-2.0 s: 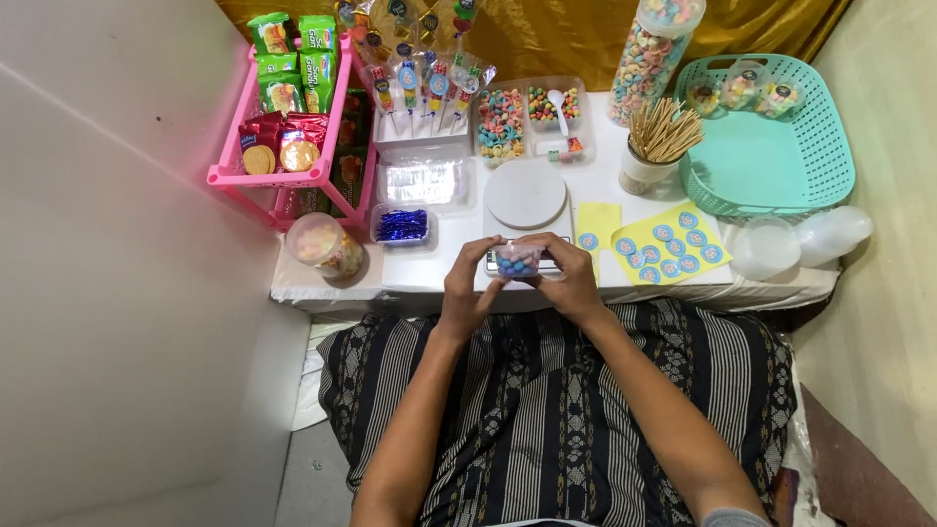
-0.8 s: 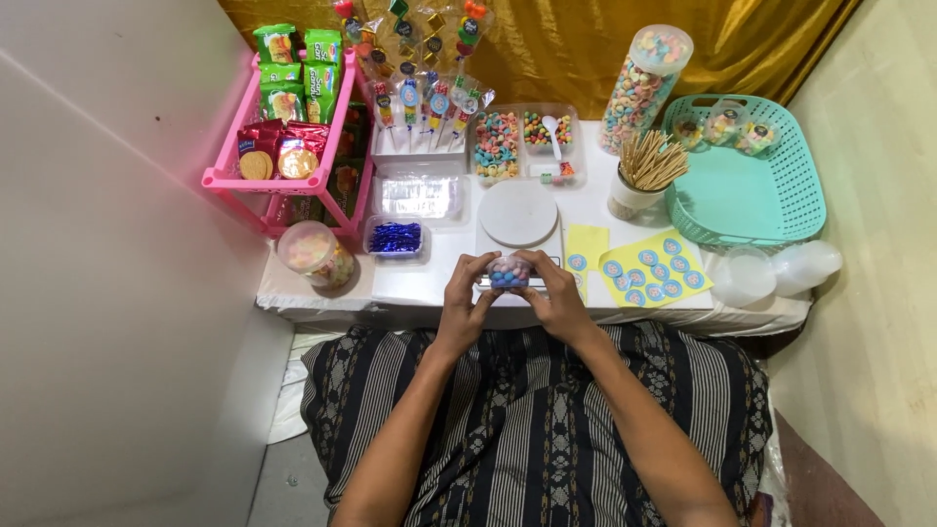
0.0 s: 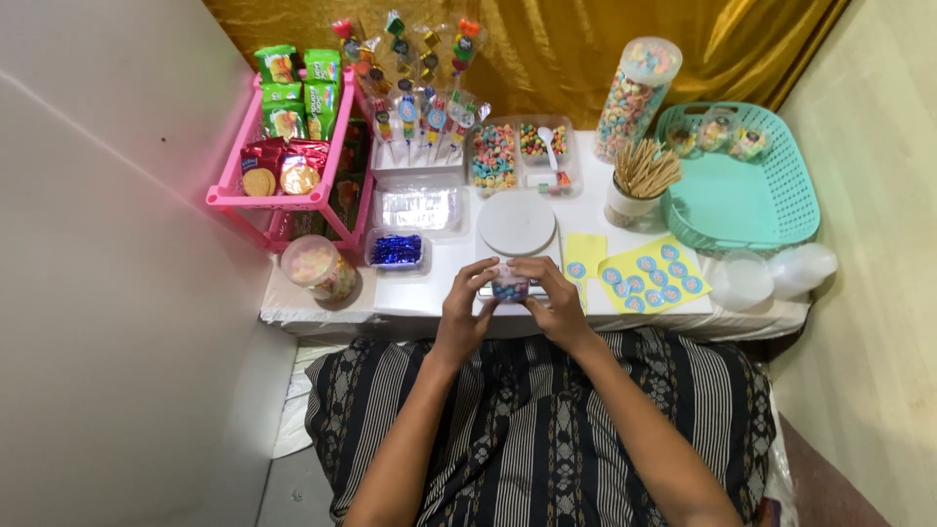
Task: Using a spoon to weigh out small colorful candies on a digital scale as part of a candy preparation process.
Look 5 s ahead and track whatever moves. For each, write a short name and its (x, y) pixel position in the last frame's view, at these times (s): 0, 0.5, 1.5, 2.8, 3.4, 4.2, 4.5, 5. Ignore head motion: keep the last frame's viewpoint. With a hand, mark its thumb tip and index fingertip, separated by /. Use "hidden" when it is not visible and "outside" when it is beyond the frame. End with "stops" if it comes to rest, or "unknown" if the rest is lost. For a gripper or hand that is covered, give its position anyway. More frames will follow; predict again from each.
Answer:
small clear lidded cup of pink and blue candies: (509, 284) (510, 270) (515, 236) stops
round blue sticker: (575, 269) (575, 269) hidden (578, 273) (578, 280) (519, 233) stops
left hand: (501, 294)/(500, 269) (493, 279)/(505, 272) (517, 292)/(512, 245) stops
right hand: (507, 293)/(508, 273) (502, 295)/(513, 252) (523, 256)/(526, 223) (576, 283)/(579, 270) (579, 284)/(585, 283) (524, 232)/(520, 229) (522, 229)/(517, 228) (526, 221)/(517, 226)

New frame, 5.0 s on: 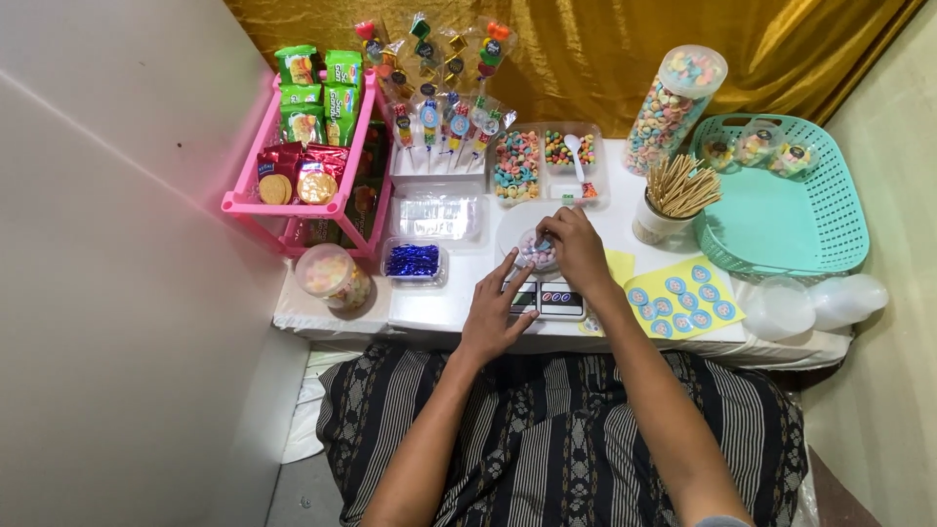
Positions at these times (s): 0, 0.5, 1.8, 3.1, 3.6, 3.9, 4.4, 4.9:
left hand: (538, 312)/(535, 265) (538, 313)/(535, 266) (539, 311)/(535, 263) (547, 290)/(540, 250) (550, 286)/(537, 247) (552, 287)/(534, 249) stops
right hand: (548, 232)/(539, 237) (549, 232)/(539, 242) (542, 243)/(542, 239) (539, 266)/(542, 252) stops

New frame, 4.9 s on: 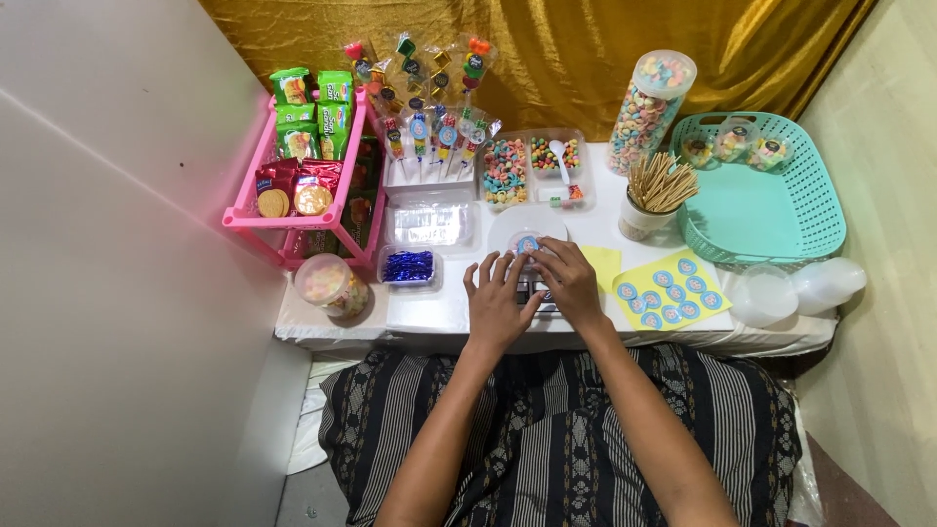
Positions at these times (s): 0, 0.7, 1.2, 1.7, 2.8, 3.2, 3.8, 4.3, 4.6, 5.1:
small clear lidded cup of pink and blue candies: (527, 249) (528, 250) (528, 249) (527, 249) (545, 240) (547, 239) (716, 187) (705, 201) (701, 200) (698, 189)
round blue sticker: (526, 244) (526, 246) (528, 246) (528, 245) (545, 235) (549, 235) (718, 180) (707, 195) (705, 191) (702, 185)
left hand: (546, 292)/(526, 253) (539, 285)/(522, 250) (537, 287)/(524, 250) (525, 303)/(513, 259) (523, 304)/(512, 269) stops
right hand: (532, 264)/(528, 251) (530, 267)/(530, 245) (531, 264)/(528, 258) (533, 267)/(534, 257) (534, 256)/(558, 249) (535, 255)/(560, 250) (701, 203)/(723, 198) (699, 207)/(715, 201) (695, 209)/(701, 198) (691, 209)/(698, 190)

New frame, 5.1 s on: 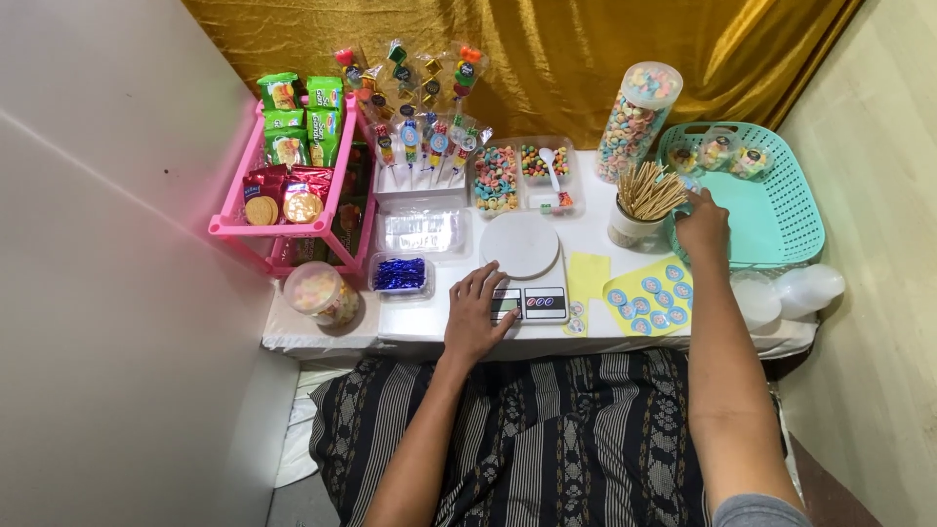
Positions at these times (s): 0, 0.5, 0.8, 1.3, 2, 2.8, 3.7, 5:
white cup of wooden skewers: (643, 208) (643, 208) (643, 208) (640, 195) (630, 181) stops
right hand: (678, 213)/(686, 194) (700, 199)/(697, 174) (656, 233)/(690, 190) (606, 216)/(659, 197) (599, 201)/(652, 180) (584, 211)/(605, 206) (568, 185)/(563, 172) (806, 271)/(792, 243)

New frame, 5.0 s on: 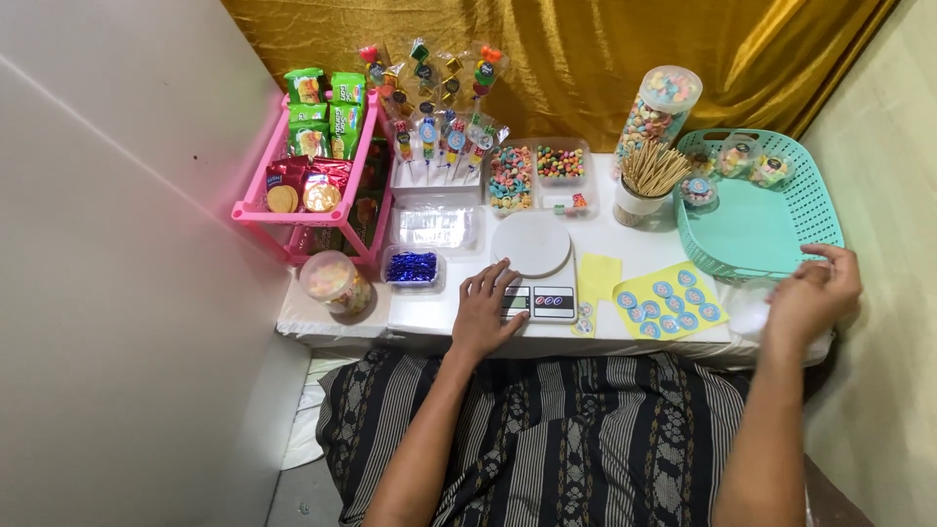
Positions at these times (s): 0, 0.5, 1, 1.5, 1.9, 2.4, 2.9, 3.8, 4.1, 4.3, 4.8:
small white plastic spoon: hidden hidden hidden hidden hidden (580, 303) hidden hidden hidden hidden (627, 247)
empty clear plastic cup with hinged lid: hidden hidden (832, 291) (862, 281) (805, 271) (539, 263) (536, 251) (527, 239) (543, 243) (536, 253) (534, 251)
left hand: (527, 313)/(515, 273) (525, 313)/(512, 274) (524, 313)/(513, 274) (524, 313)/(513, 273) (524, 315)/(514, 273) (527, 317)/(504, 264) (532, 323)/(527, 275) (512, 293)/(492, 258) (508, 292)/(487, 252) (506, 295)/(488, 251) (490, 284)/(483, 250)
right hand: (819, 276)/(805, 248) (804, 308)/(848, 298) (815, 294)/(860, 286) (848, 279)/(915, 268) (796, 255)/(831, 238) (564, 247)/(558, 260) (547, 268)/(553, 245) (538, 245)/(517, 231) (557, 249)/(552, 246) (554, 265)/(546, 259) (649, 225)/(633, 206)

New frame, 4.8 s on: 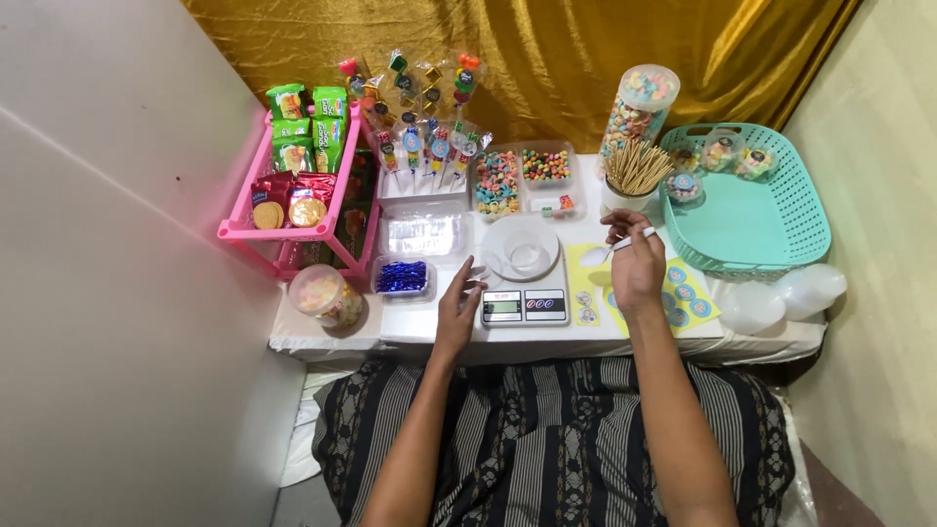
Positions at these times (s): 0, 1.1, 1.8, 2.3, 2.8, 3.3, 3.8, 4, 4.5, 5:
small white plastic spoon: (615, 246) (592, 219) (563, 161) (558, 168) (558, 162) (561, 164) (558, 160) (558, 159) (557, 167) (563, 174)
left hand: (481, 290)/(473, 256) (472, 269)/(460, 247) stops
right hand: (636, 224)/(619, 206) (607, 215)/(592, 218) (560, 163)/(555, 164) (564, 171)/(554, 165) (567, 171)/(558, 161) (576, 169)/(563, 160) (571, 172)/(562, 159) (571, 171)/(559, 158) (576, 170)/(562, 162) (586, 173)/(577, 168)

